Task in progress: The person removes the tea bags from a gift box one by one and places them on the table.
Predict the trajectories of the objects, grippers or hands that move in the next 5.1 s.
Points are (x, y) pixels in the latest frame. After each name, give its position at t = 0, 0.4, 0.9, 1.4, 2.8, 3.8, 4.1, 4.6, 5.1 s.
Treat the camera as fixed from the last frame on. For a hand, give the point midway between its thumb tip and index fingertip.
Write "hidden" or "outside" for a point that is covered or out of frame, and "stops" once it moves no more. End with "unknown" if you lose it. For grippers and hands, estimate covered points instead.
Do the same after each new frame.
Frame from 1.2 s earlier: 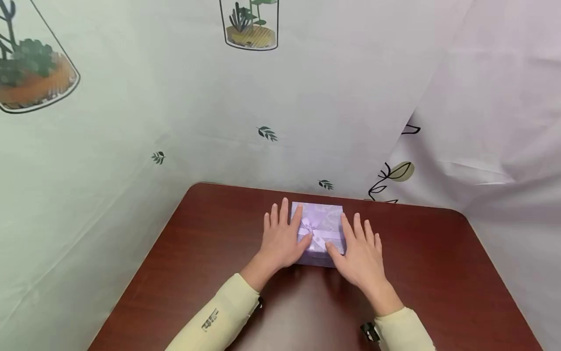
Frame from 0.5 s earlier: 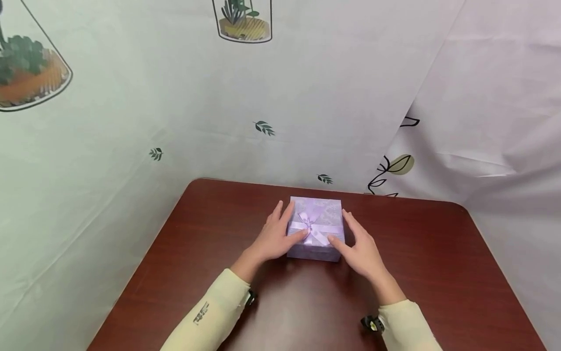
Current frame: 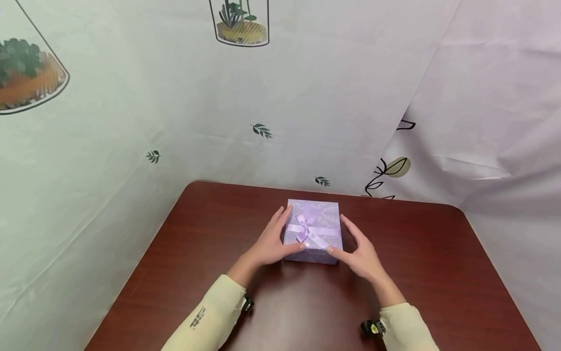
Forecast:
purple gift box lid with bow: (313, 225) (313, 225) (312, 225) (313, 225) (314, 220) (308, 216) (302, 215) (289, 213) (277, 214)
left hand: (294, 226) (294, 232) (292, 234) (291, 234) (291, 228) (284, 225) (278, 224) (264, 223) (252, 225)
right hand: (332, 234) (329, 239) (329, 240) (329, 239) (331, 234) (326, 231) (320, 229) (306, 229) (294, 229)

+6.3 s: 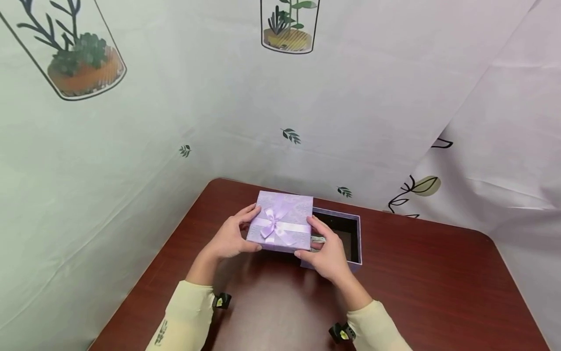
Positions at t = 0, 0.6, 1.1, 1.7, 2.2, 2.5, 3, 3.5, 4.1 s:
purple gift box lid with bow: (282, 221) (269, 222) (262, 222) (259, 225) (258, 229) (257, 230) stops
left hand: (256, 229) (244, 229) (237, 230) (234, 231) (233, 235) (232, 236) (232, 239) stops
right hand: (298, 238) (284, 238) (277, 238) (271, 240) (268, 243) (267, 244) (266, 245) stops

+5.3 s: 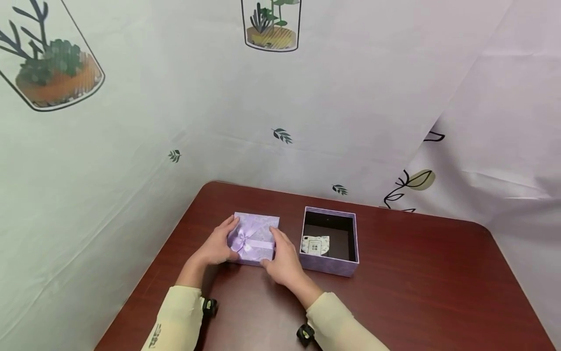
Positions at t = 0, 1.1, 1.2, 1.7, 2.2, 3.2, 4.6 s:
left hand: (233, 239) (260, 231) (263, 231) (279, 231) (291, 233) (303, 237) (308, 239)
right hand: (261, 245) (286, 231) (290, 229) (306, 227) (317, 228) (320, 233) (317, 240)

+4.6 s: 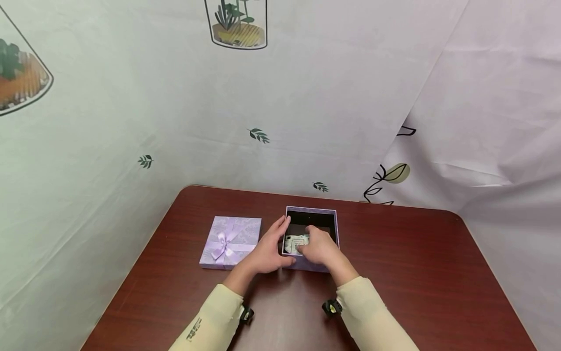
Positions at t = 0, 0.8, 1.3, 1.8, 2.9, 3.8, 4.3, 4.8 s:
white and dark green tea bag: (296, 244) (297, 243) (295, 243) (293, 243) (301, 240) (310, 234) (313, 228) (317, 226)
right hand: (298, 240) (297, 240) (298, 240) (295, 242) (301, 236) (307, 229) (310, 225) (313, 223)

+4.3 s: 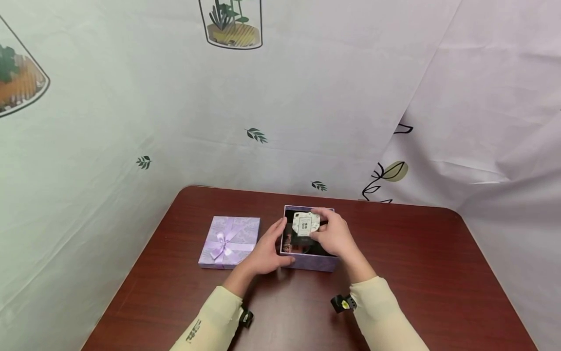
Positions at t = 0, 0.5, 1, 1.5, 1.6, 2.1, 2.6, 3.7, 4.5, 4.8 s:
white and dark green tea bag: (306, 227) (308, 224) (312, 223) (318, 222) (320, 222) (327, 223) (334, 222) (348, 222) (355, 225) (354, 226)
right hand: (308, 224) (311, 222) (315, 222) (323, 221) (324, 221) (333, 222) (340, 221) (355, 221) (363, 222) (363, 224)

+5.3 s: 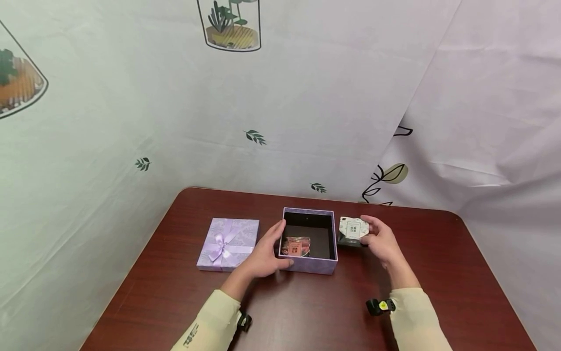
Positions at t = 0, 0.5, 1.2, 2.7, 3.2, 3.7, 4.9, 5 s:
right hand: (360, 229) (358, 231) (358, 234) (363, 236) (358, 226) (355, 223) (340, 217) (339, 218)

